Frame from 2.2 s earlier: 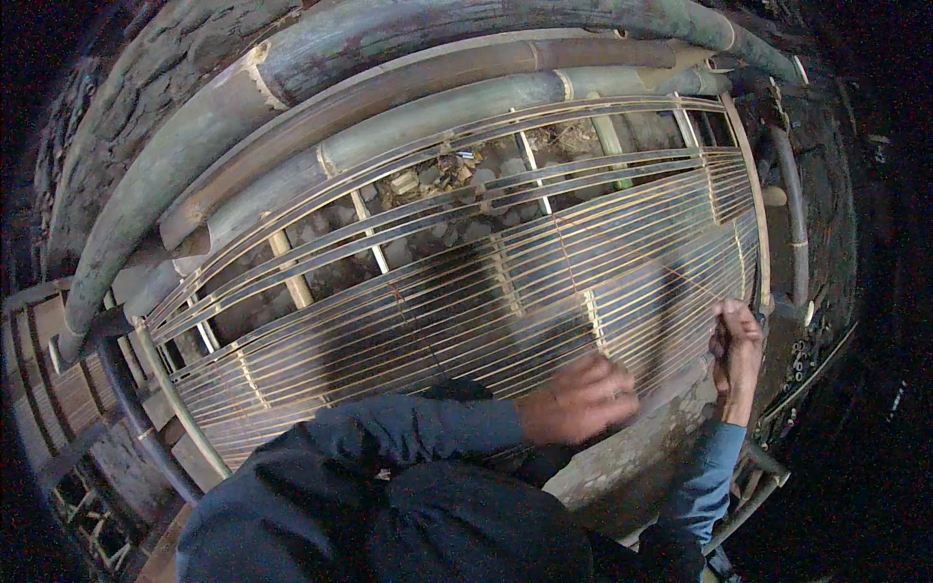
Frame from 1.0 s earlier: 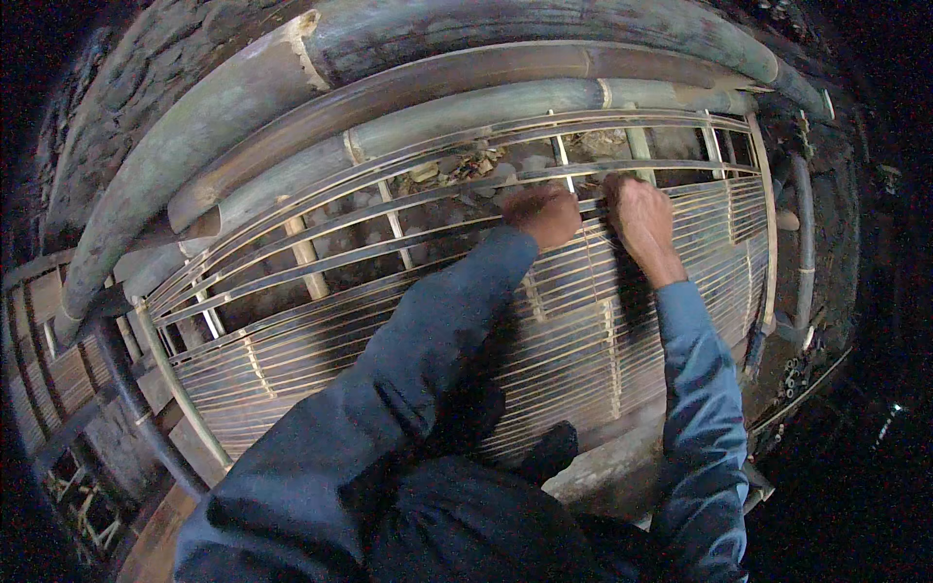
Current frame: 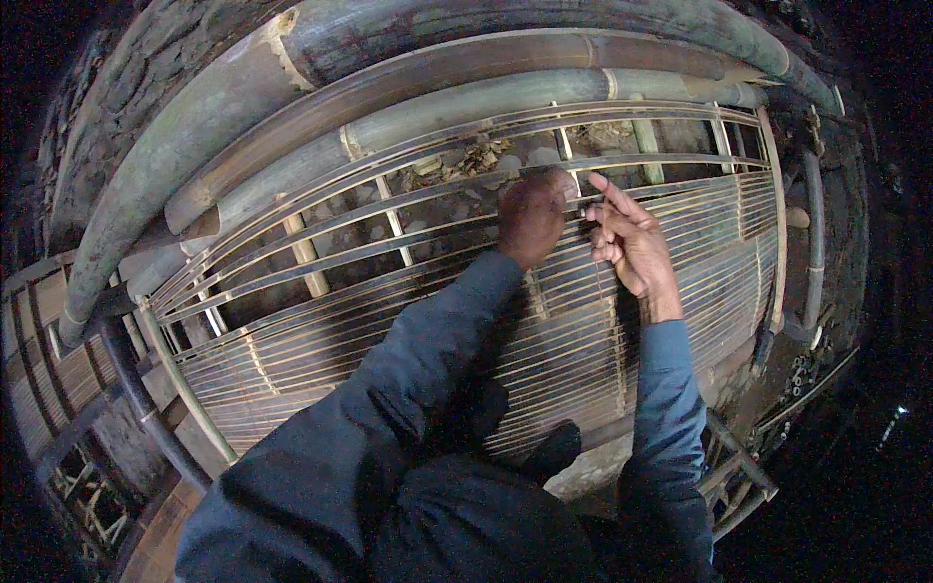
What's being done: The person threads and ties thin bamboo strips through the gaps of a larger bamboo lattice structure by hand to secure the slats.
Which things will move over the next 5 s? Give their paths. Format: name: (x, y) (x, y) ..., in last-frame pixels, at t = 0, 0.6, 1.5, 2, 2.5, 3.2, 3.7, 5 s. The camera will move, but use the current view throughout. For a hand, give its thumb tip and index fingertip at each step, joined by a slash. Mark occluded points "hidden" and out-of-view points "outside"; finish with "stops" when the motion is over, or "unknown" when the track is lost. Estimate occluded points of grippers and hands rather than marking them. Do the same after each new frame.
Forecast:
thin reddish binding strip: (580, 213) (675, 244) (590, 248) (590, 248) (590, 248) (590, 248) hidden hidden
thin reddish binding strip: hidden hidden (434, 286) (439, 304) (466, 313) (506, 380) (445, 275) (411, 281)
long flat bamboo slat: (459, 224) (463, 222) (404, 232) stops
left hand: (559, 198)/(570, 189) (561, 191)/(571, 177) (248, 397)/(224, 395) (252, 396)/(230, 393) (276, 369)/(265, 343) (481, 346)/(460, 350) (417, 251)/(413, 251) (395, 262)/(405, 261)
right hand: (601, 214)/(591, 184) (743, 278)/(737, 279) (430, 301)/(447, 295) (452, 289)/(454, 297) (491, 325)/(496, 330) (620, 376)/(600, 382) (476, 295)/(456, 259) (415, 274)/(408, 256)

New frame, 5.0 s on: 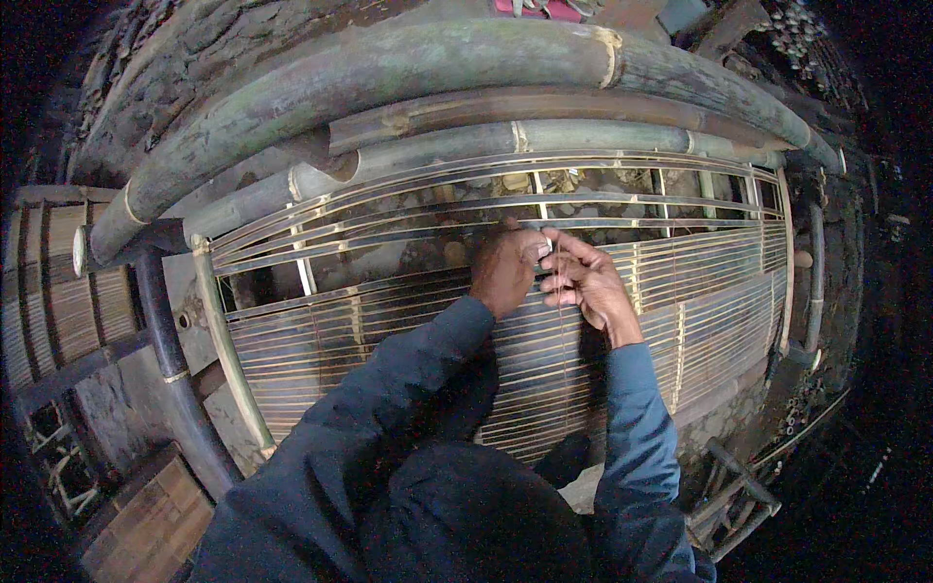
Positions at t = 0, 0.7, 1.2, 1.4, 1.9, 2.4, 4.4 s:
thin reddish binding strip: (557, 262) (681, 346) (679, 333) (632, 289) (619, 282) (602, 276) (558, 257)
long flat bamboo slat: (525, 222) (525, 222) (525, 222) (525, 222) (525, 222) (523, 227) (525, 245)
left hand: (537, 246)/(542, 248) (617, 309)/(597, 308) (531, 290)/(531, 261) (486, 266)/(486, 232) (290, 265)/(283, 252) (247, 276)/(234, 262) (532, 230)/(532, 230)
right hand: (557, 259)/(545, 244) (760, 356)/(749, 361) (764, 325)/(755, 315) (686, 276)/(688, 246) (658, 287)/(659, 255) (637, 280)/(631, 249) (602, 249)/(588, 246)

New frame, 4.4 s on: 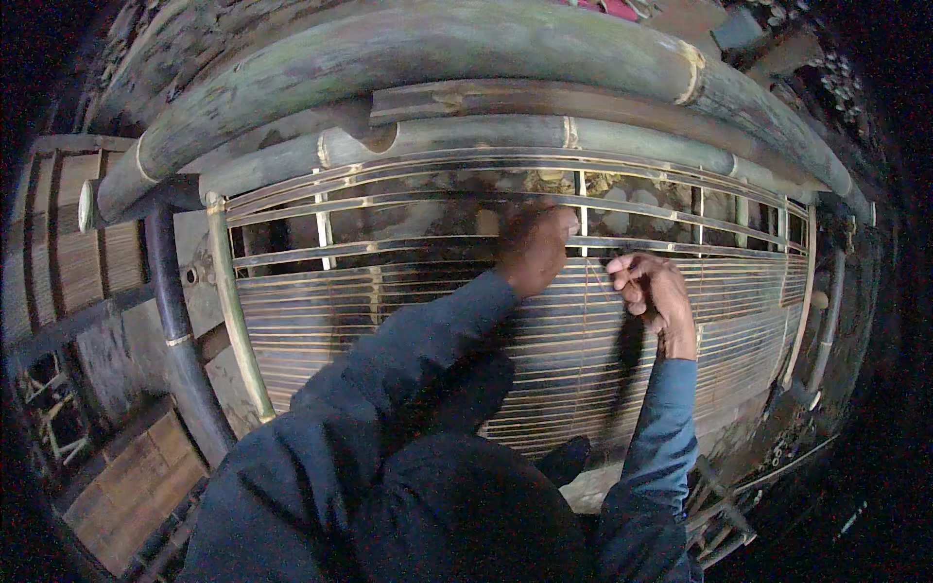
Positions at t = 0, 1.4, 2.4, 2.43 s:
thin reddish binding strip: hidden (365, 258) (453, 327) (464, 338)
long flat bamboo slat: (561, 242) (441, 248) stops
left hand: (574, 230)/(573, 230) (337, 286)/(327, 285) (362, 296)/(349, 273) (368, 288)/(355, 263)
right hand: (640, 262)/(627, 256) (448, 194)/(435, 192) (499, 289)/(490, 292) (521, 289)/(509, 291)

